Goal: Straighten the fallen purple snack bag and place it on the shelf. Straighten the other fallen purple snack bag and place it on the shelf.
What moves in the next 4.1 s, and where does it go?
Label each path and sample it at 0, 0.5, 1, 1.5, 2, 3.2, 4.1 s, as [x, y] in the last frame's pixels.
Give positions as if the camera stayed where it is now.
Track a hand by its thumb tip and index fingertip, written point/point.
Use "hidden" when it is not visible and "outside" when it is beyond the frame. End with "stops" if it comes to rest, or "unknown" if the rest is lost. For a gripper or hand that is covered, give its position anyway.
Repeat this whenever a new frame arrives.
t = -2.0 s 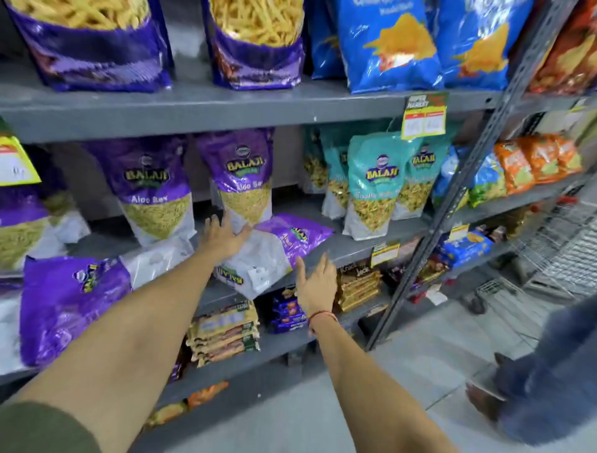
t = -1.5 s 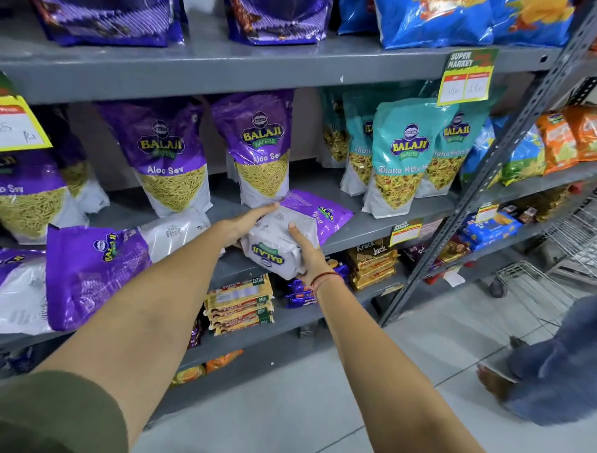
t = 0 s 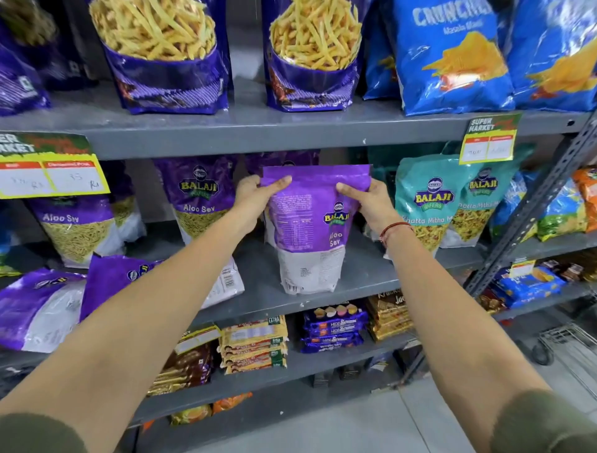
purple Balaji Aloo Sev snack bag: [312, 227] [318, 225] [311, 227] [300, 211] [309, 219] stops
purple Balaji Aloo Sev snack bag: [145, 283] [145, 283] [145, 283] [145, 283] [145, 283] [152, 293] [189, 293]
left hand: [290, 180]/[277, 184] [318, 295]/[312, 276] [321, 276]/[299, 263] [290, 264]/[274, 249] [299, 269]/[280, 257] [216, 271]/[207, 288] [180, 314]/[184, 312]
right hand: [335, 190]/[337, 181] [327, 243]/[335, 241] [318, 253]/[329, 250] [309, 249]/[315, 233] [316, 256]/[324, 246] [212, 237]/[222, 257] [217, 273]/[223, 297]

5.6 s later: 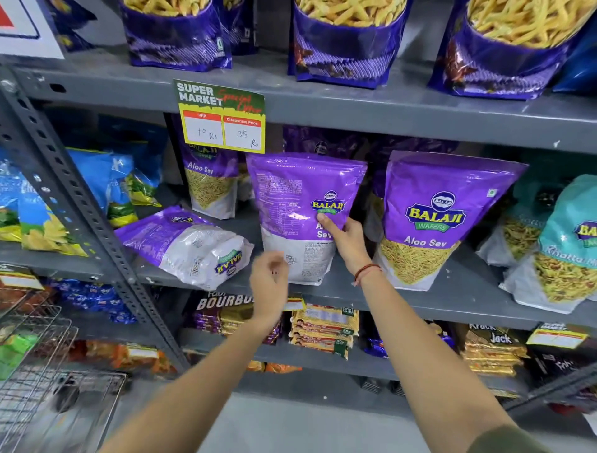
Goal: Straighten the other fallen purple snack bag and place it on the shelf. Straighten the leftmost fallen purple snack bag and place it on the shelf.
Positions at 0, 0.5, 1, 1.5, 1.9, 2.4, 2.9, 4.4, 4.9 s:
purple Balaji Aloo Sev snack bag: [303, 217] [309, 203] [310, 204] [316, 210] stops
purple Balaji Aloo Sev snack bag: [187, 247] [187, 247] [187, 247] [187, 247] [187, 247] [182, 250] [185, 268] [188, 207] [199, 206]
left hand: [285, 264]/[284, 256] [308, 254]/[297, 249] [284, 258]/[272, 239] [293, 265]/[279, 247] [239, 225]/[227, 212] [194, 240]/[219, 265] [178, 263]/[187, 271] [221, 269]/[178, 254] [211, 260]/[201, 232]
right hand: [317, 219]/[317, 223] [295, 234]/[304, 231] [308, 247]/[325, 227] [316, 251]/[330, 233] [283, 266]/[290, 269] [225, 224]/[227, 248] [205, 224]/[183, 251] [209, 200]/[208, 205] [202, 237]/[210, 230]

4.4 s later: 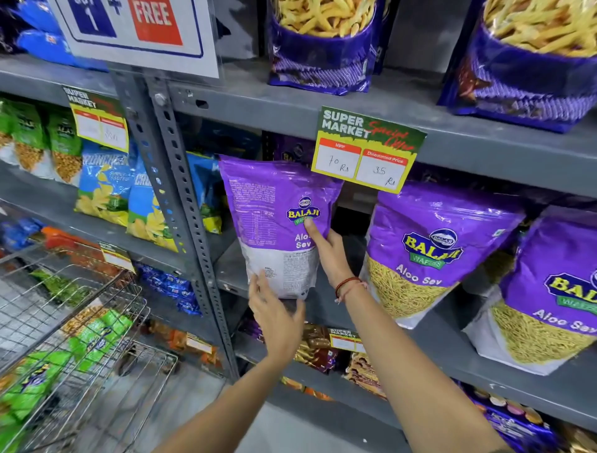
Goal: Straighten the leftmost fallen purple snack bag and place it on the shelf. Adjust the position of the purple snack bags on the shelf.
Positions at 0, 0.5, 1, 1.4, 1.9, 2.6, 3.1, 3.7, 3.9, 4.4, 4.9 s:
purple Balaji Aloo Sev snack bag: [552, 297] [552, 297] [552, 297] [552, 297] [552, 297] [552, 297] [552, 297] [552, 297] [552, 297] [563, 288] [564, 289]
purple Balaji Aloo Sev snack bag: [429, 252] [429, 252] [429, 252] [429, 252] [429, 252] [429, 252] [421, 255] [415, 252] stops
purple Balaji Aloo Sev snack bag: [279, 224] [289, 225] [281, 209] [283, 211] [280, 213] [274, 212] [266, 215] stops
left hand: [301, 295]/[262, 271] [293, 284]/[283, 250] [275, 272]/[260, 247] [261, 266]/[257, 247] [256, 267]/[254, 260] [271, 271]/[255, 250] [370, 307]/[352, 273] [411, 343]/[402, 324] [477, 354]/[468, 325] [531, 365]/[509, 310] [518, 361]/[498, 310]
right hand: [303, 223]/[298, 225] [293, 261]/[297, 252] [289, 260]/[312, 233] [283, 271]/[301, 263] [281, 274]/[292, 274] [283, 286]/[303, 268] [407, 302]/[444, 293] [472, 329]/[479, 332] [546, 357]/[577, 365] [555, 354]/[571, 339] [554, 358]/[569, 346]

